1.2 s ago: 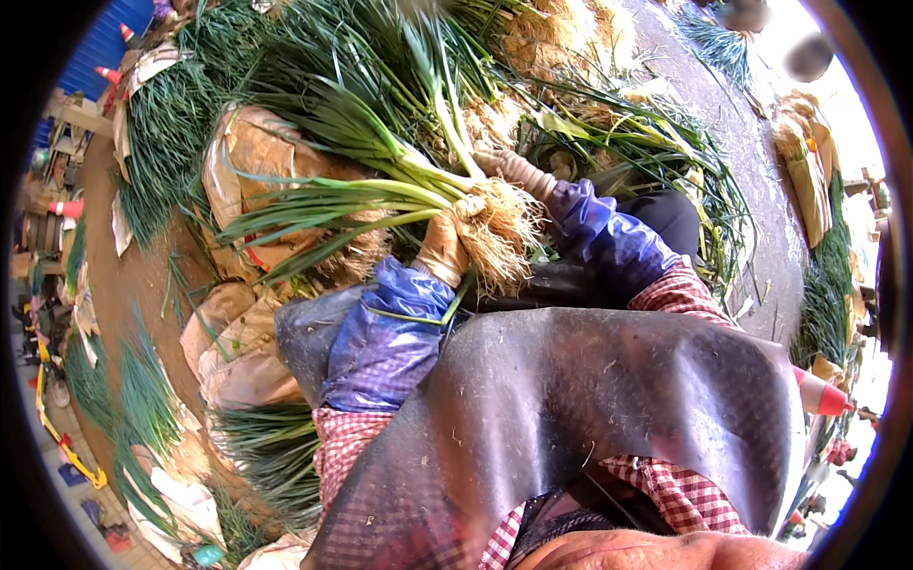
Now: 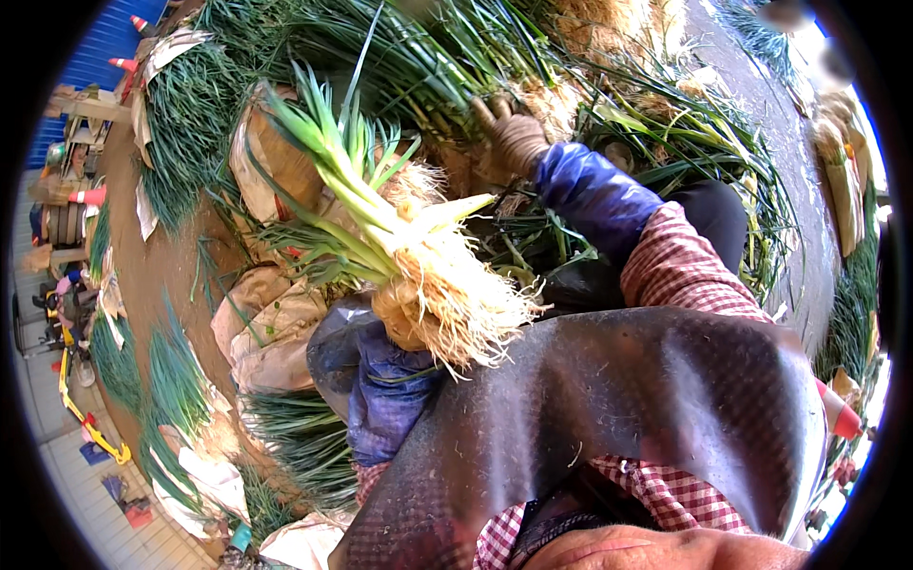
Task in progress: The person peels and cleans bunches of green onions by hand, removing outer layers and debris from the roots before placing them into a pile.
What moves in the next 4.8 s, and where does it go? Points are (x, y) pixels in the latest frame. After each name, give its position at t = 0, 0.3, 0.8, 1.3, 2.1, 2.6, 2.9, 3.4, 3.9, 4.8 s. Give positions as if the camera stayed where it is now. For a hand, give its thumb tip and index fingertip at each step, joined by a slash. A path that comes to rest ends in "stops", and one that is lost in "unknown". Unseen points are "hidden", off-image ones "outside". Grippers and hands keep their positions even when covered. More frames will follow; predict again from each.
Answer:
bunch of green onions: (382, 239) (343, 264) (377, 250) (371, 254) (398, 228) (403, 225) (400, 220) (407, 222) (415, 223) (414, 216)
single green onion with thick stalk: hidden hidden hidden (398, 51) (466, 93) (498, 107) (470, 97) (486, 122) (505, 138) (503, 103)
single slender green onion: hidden (511, 7) (475, 47) hidden hidden hidden hidden hidden hidden hidden
left hand: (393, 301)/(411, 244) (383, 330)/(398, 263) (450, 314)/(453, 273) (423, 287)/(452, 251) (466, 251)/(478, 226) (466, 254)/(473, 222) (465, 257)/(477, 227) (468, 249)/(479, 229) (474, 251)/(481, 234) (476, 247)/(500, 221)
right hand: (501, 144)/(476, 98) (527, 5)/outside (427, 150)/(445, 138) (441, 76)/(437, 69) (462, 163)/(457, 169) (515, 100)/(472, 121) (490, 77)/(466, 76) (494, 210)/(488, 197) (480, 247)/(478, 236) (471, 125)/(450, 129)

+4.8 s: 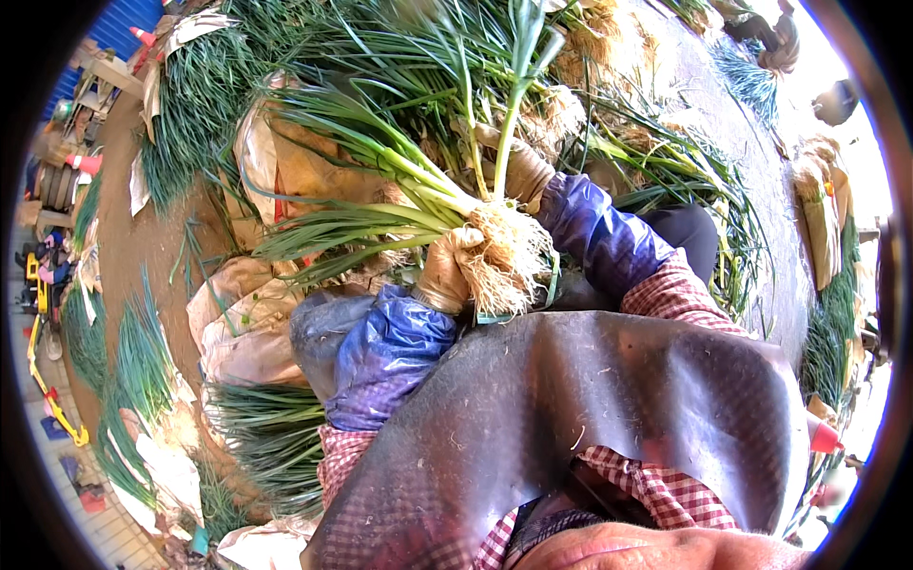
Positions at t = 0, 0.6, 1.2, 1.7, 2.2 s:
bunch of green onions: (419, 199) (419, 201) (420, 197) (437, 195) (431, 197)
single green onion with thick stalk: (512, 111) (551, 130) (547, 154) hidden hidden
left hand: (473, 234)/(496, 216) (468, 236)/(493, 220) (471, 232)/(495, 224) (509, 232)/(513, 218) (494, 237)/(496, 228)
right hand: (482, 127)/(462, 131) (460, 156)/(449, 157) (548, 235)/(546, 226) (502, 165)/(505, 167) (508, 170)/(502, 168)

